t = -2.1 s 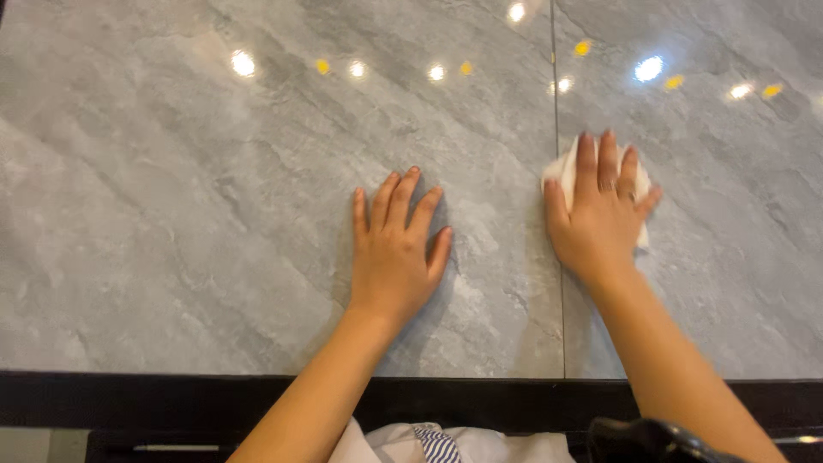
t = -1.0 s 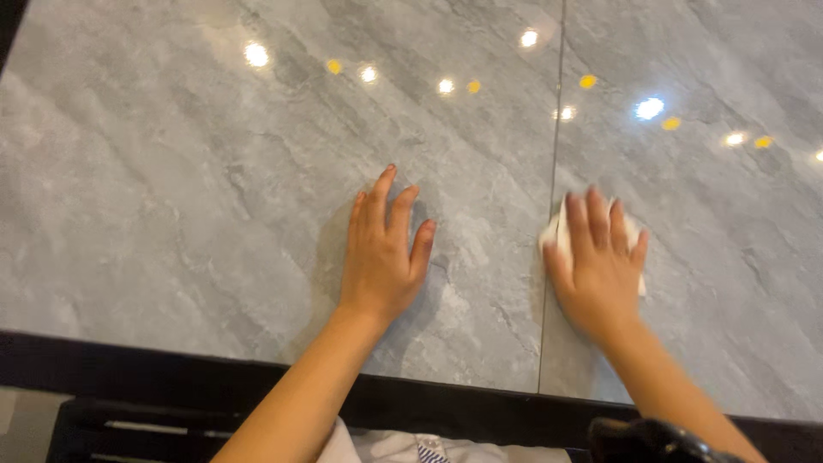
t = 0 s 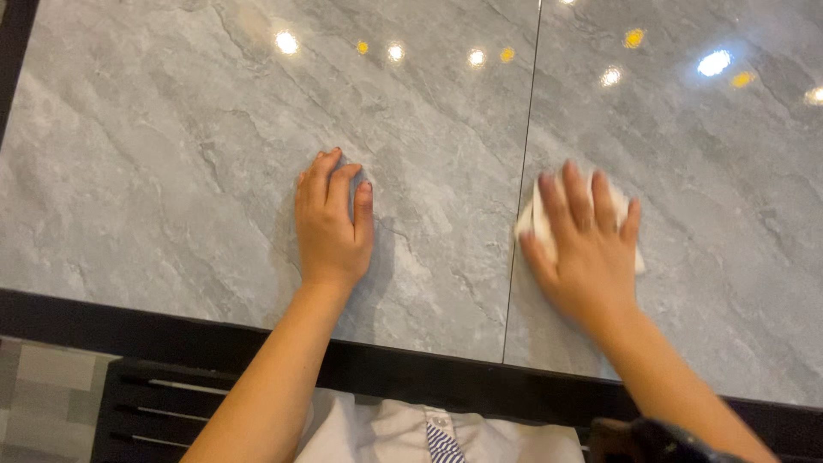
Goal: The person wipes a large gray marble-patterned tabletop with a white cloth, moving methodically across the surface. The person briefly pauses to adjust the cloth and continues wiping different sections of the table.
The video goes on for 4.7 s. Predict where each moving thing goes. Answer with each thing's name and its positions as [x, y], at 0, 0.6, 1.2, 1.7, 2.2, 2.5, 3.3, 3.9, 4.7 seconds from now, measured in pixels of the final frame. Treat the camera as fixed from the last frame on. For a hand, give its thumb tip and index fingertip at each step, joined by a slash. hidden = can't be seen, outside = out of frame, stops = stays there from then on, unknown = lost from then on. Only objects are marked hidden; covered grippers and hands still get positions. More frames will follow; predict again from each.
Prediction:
white cloth: [580, 229] [419, 230] [507, 207] [326, 175] [416, 235] [426, 113] [429, 177] [285, 176] [368, 122]
left hand: [367, 183]/[357, 169] [373, 212]/[362, 177] [266, 171]/[250, 134] [254, 162]/[239, 126] [255, 167]/[240, 131] [258, 155]/[242, 122] [246, 155]/[231, 124] [225, 156]/[217, 126] [104, 144]/[94, 115]
right hand: [523, 238]/[542, 179] [374, 248]/[388, 193] [460, 192]/[505, 147] [287, 183]/[306, 126] [376, 239]/[401, 184] [381, 104]/[419, 55] [386, 184]/[408, 129] [251, 183]/[263, 125] [326, 94]/[379, 65]

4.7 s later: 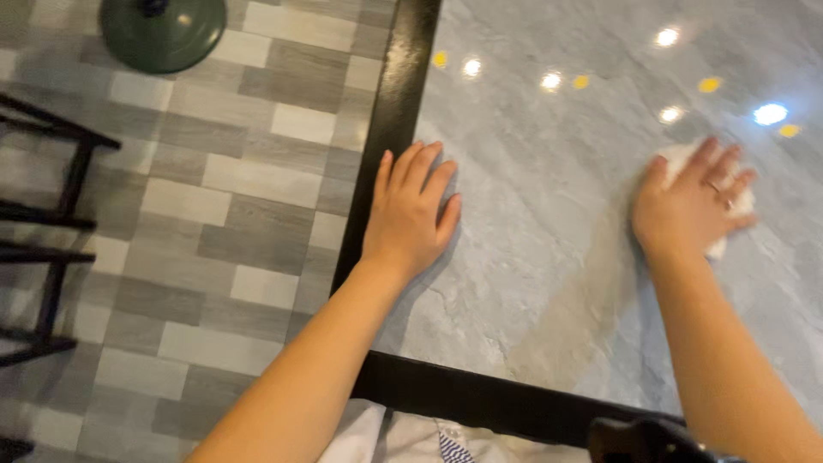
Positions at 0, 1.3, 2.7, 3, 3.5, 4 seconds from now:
white cloth: [700, 197] [461, 259] [575, 91] [550, 24] [503, 60] [448, 212]
left hand: [457, 198]/[450, 166] [385, 278]/[409, 228] [416, 13]/outside outside outside outside
right hand: [657, 164]/[716, 141] [425, 232]/[474, 201] [547, 49]/[611, 51] outside [501, 26]/[557, 40] [484, 174]/[505, 233]

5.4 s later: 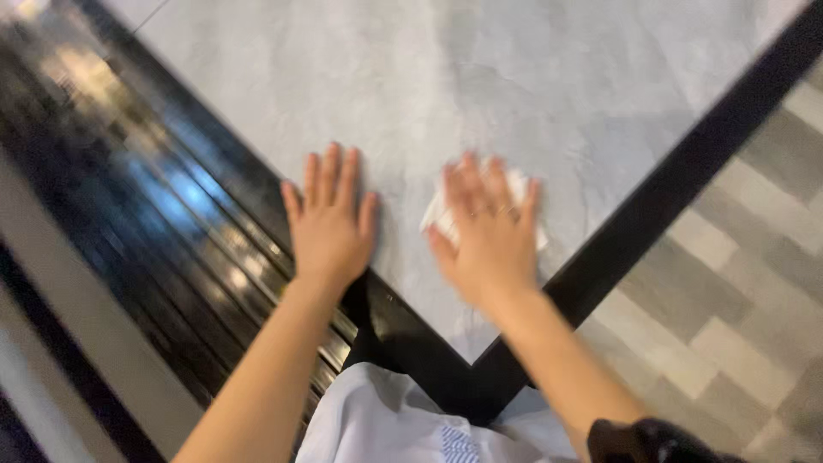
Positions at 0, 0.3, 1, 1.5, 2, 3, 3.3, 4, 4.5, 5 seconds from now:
white cloth: [484, 217] [509, 249] [469, 318] [533, 220] [532, 227] [522, 246] [531, 231] [565, 200] [542, 238] [430, 159]
left hand: [374, 194]/[349, 148] [380, 138]/[362, 89] [391, 127]/[387, 72] [392, 120]/[386, 62] [385, 129]/[379, 77] [388, 135]/[385, 85] [409, 158]/[398, 105] [440, 138]/[424, 86] [475, 133]/[461, 81] [396, 80]/[407, 39]
right hand: [434, 229]/[453, 167] [451, 251]/[483, 196] [414, 314]/[449, 262] [480, 209]/[528, 168] [474, 217]/[523, 177] [469, 236]/[513, 199] [469, 229]/[509, 182] [505, 196]/[545, 149] [483, 226]/[536, 184] [381, 166]/[414, 114]

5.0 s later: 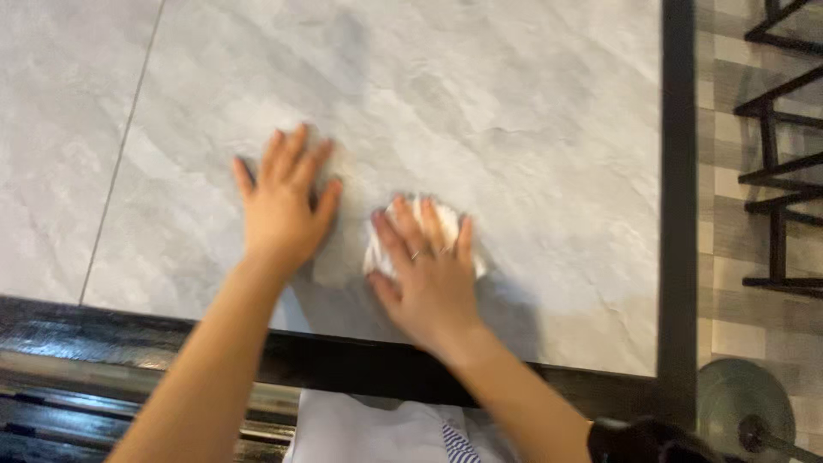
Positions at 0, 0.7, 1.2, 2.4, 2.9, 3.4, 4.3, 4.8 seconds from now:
white cloth: [423, 246] [385, 205] [612, 182] [541, 138] [463, 159] [380, 182] [299, 260] [272, 101]
left hand: [338, 187]/[328, 144] [306, 169]/[291, 127] [310, 173]/[293, 131] [303, 159]/[283, 126] [408, 164]/[397, 115] [416, 197]/[410, 139] [339, 282]/[351, 224] [306, 110]/[309, 60]
right hand: [377, 276]/[385, 214] [344, 221]/[360, 163] [567, 163]/[614, 129] [491, 127]/[539, 90] [384, 195]/[395, 141] [447, 209]/[468, 164] [447, 214]/[490, 179] [458, 216]/[502, 180]

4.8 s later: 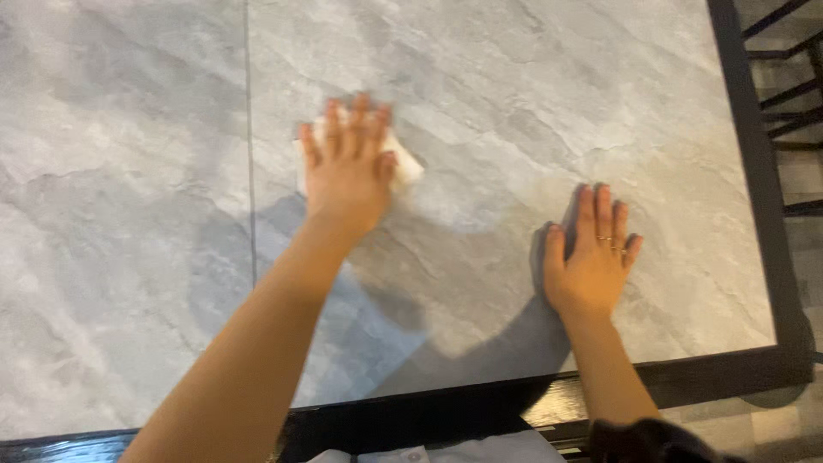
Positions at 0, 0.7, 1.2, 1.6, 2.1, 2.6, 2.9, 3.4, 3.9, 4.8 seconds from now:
white cloth: [356, 156] [402, 238] [249, 185] [393, 352] [463, 246] [523, 280] [665, 273] [491, 315] [707, 284] [478, 251]
left hand: [393, 158]/[385, 109] [438, 250]/[447, 197] [287, 186]/[270, 135] [437, 362]/[444, 307] [486, 236]/[492, 189] [376, 212]/[358, 169] [376, 211]/[355, 167] [373, 203]/[352, 161] [364, 202]/[346, 162] [378, 207]/[360, 167]
right hand: [554, 229]/[589, 187] [564, 228]/[596, 189] [570, 218]/[599, 179] [564, 216]/[593, 176] [537, 197]/[561, 159] [491, 280]/[495, 234] [635, 246]/[672, 212] [454, 301]/[459, 250] [689, 252]/[730, 234] [436, 237]/[464, 183]

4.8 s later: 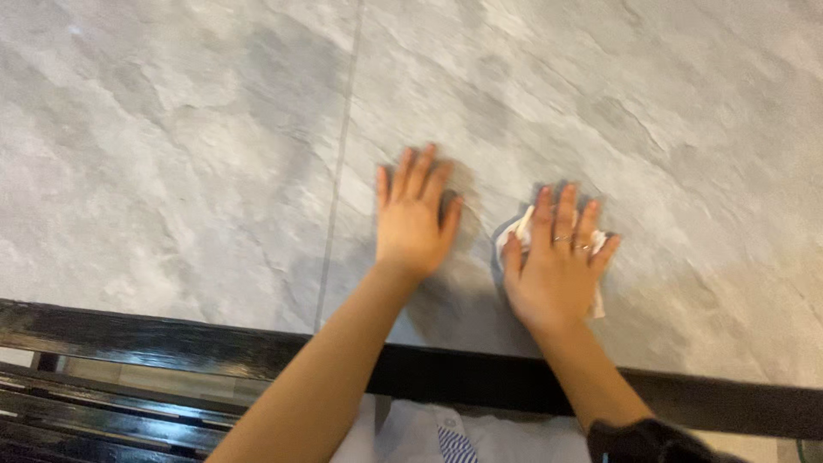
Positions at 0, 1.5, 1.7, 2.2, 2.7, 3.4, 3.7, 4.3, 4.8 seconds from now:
white cloth: [553, 261] [433, 90] [434, 74] [333, 231] [418, 96] [346, 266] [381, 190] [320, 181] [328, 190]
left hand: [458, 202]/[447, 161] [289, 171]/[267, 138] [292, 163]/[270, 131] [259, 137]/[250, 114] [276, 138]/[255, 111] [270, 135]/[246, 103] [273, 133]/[249, 105] [321, 168]/[300, 133] [360, 198]/[352, 149]
right hand: [511, 241]/[548, 190] [393, 72]/[430, 31] [393, 56]/[429, 13] [297, 242]/[296, 181] [376, 89]/[397, 38] [311, 281]/[309, 218] [341, 191]/[360, 133] [349, 172]/[345, 127] [396, 173]/[402, 136]

